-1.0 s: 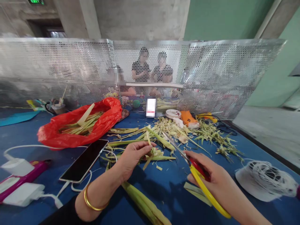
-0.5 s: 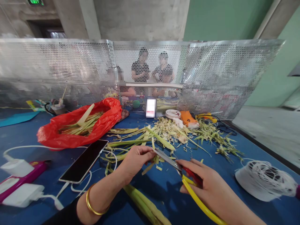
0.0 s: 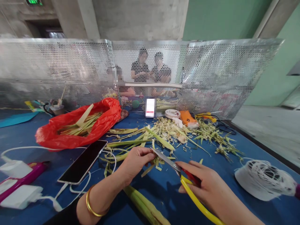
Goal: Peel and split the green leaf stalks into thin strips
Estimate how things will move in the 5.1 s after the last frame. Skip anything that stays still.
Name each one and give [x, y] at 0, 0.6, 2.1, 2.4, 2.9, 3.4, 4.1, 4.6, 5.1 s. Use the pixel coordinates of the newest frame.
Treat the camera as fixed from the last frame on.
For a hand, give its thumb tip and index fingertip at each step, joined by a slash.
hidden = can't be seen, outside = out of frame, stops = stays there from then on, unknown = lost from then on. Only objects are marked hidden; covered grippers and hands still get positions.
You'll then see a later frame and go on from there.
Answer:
scissors with red and yellow handles: [184, 175] [184, 175] [181, 172] [182, 172] [182, 173] [182, 173] [182, 173] [183, 173] [191, 159]
small woven green leaf figure: [154, 156] [154, 156] [142, 142] [143, 144] [148, 153] [148, 152] [147, 151] [147, 151] [150, 153]
left hand: [157, 155]/[161, 157] [157, 156]/[161, 159] [145, 144]/[140, 143] [149, 147]/[143, 145] [155, 154]/[150, 151] [153, 154]/[148, 150] [152, 153]/[148, 150] [153, 152]/[149, 149] [147, 143]/[151, 145]
right hand: [179, 186]/[173, 167] [179, 186]/[175, 171] [179, 184]/[175, 161] [178, 184]/[175, 160] [179, 182]/[174, 161] [180, 184]/[174, 163] [184, 181]/[175, 163] [186, 183]/[178, 164] [192, 165]/[189, 150]

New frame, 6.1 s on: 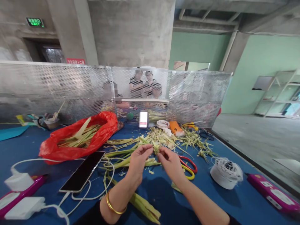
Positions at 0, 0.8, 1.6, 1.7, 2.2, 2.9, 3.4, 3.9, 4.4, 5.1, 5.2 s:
small woven green leaf figure: [156, 151] [155, 159] [155, 159] [155, 159] [153, 159] [156, 156] [158, 155] [160, 160] [163, 157] [161, 156] [160, 155]
left hand: [154, 148]/[152, 146] [155, 152]/[154, 156] [157, 157]/[149, 163] [158, 156]/[151, 161] [155, 147]/[155, 155] [156, 151]/[155, 155] [159, 153]/[157, 155] [164, 161]/[162, 162] [166, 162]/[163, 160] [163, 158]/[162, 159] [162, 156]/[161, 158]
right hand: [157, 153]/[157, 154] [155, 163]/[157, 172] [160, 162]/[159, 167] [160, 162]/[159, 166] [159, 163]/[158, 169] [158, 157]/[159, 166] [162, 153]/[162, 157] [162, 152]/[165, 159] [164, 150]/[167, 157] [162, 151]/[164, 157] [161, 153]/[163, 156]

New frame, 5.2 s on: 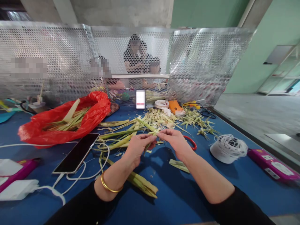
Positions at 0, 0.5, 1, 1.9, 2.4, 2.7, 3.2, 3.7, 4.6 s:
small woven green leaf figure: [156, 136] [157, 137] [155, 137] [152, 134] [152, 139] [151, 138] [150, 137] [152, 137] [152, 140]
left hand: [158, 137]/[156, 139] [159, 138]/[157, 140] [156, 134]/[154, 139] [154, 133]/[152, 133] [156, 133]/[153, 135] [155, 134]/[152, 135] [151, 133]/[151, 134] [153, 135]/[153, 136] [154, 137]/[155, 139]
right hand: [157, 133]/[159, 137] [158, 132]/[160, 138] [157, 134]/[159, 140] [157, 133]/[157, 135] [151, 140]/[151, 146] [151, 141]/[154, 148] [175, 123]/[174, 126] [189, 119]/[188, 118] [192, 118]/[194, 120]

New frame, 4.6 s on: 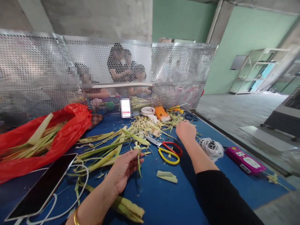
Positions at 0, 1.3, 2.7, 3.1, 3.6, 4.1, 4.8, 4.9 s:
small woven green leaf figure: [138, 154] [140, 154] [136, 154] [135, 153] [134, 149] [135, 148] [136, 150] [136, 151]
small woven green leaf figure: hidden hidden [173, 125] [165, 119] [141, 144] [140, 146] [169, 126] [173, 125]
left hand: [140, 151]/[141, 152] [141, 152]/[141, 152] [138, 150]/[139, 151] [135, 149]/[137, 149] [135, 149]/[136, 148] [136, 149]/[136, 148] [136, 149]/[138, 148] [136, 150]/[138, 148]
right hand: [177, 125]/[180, 126] [177, 122]/[177, 115] [173, 129]/[174, 128] [167, 122]/[168, 117] [147, 147]/[141, 139] [144, 150]/[140, 140] [167, 125]/[166, 122] [171, 124]/[170, 121]

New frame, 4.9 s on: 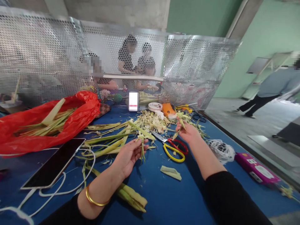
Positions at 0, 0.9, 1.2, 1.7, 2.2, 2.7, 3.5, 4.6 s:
small woven green leaf figure: [142, 143] [142, 140] [144, 144] [144, 145] [143, 144] [144, 143] [145, 145] [146, 148]
left hand: [142, 142]/[144, 140] [140, 136]/[143, 139] [146, 142]/[144, 143] [147, 141]/[145, 145] [146, 139]/[142, 144] [147, 142]/[143, 142] [147, 141]/[146, 144] [148, 143]/[144, 148]
right hand: [178, 121]/[178, 118] [144, 147]/[145, 152] [146, 146]/[146, 151] [146, 148]/[146, 151] [145, 148]/[147, 150] [151, 145]/[152, 148] [149, 148]/[150, 150] [150, 147]/[151, 152]

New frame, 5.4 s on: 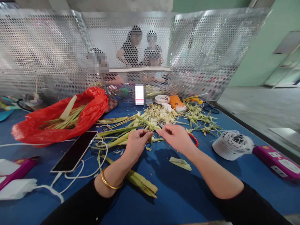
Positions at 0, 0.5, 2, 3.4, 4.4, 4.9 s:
left hand: [155, 132]/[153, 137] [158, 139]/[158, 145] [157, 138]/[157, 142] [158, 134]/[155, 130] [154, 133]/[153, 133] [158, 131]/[157, 133]
right hand: [159, 130]/[165, 137] [156, 135]/[161, 137] [159, 124]/[159, 132] [155, 138]/[157, 134] [157, 131]/[159, 135] [161, 126]/[161, 131]

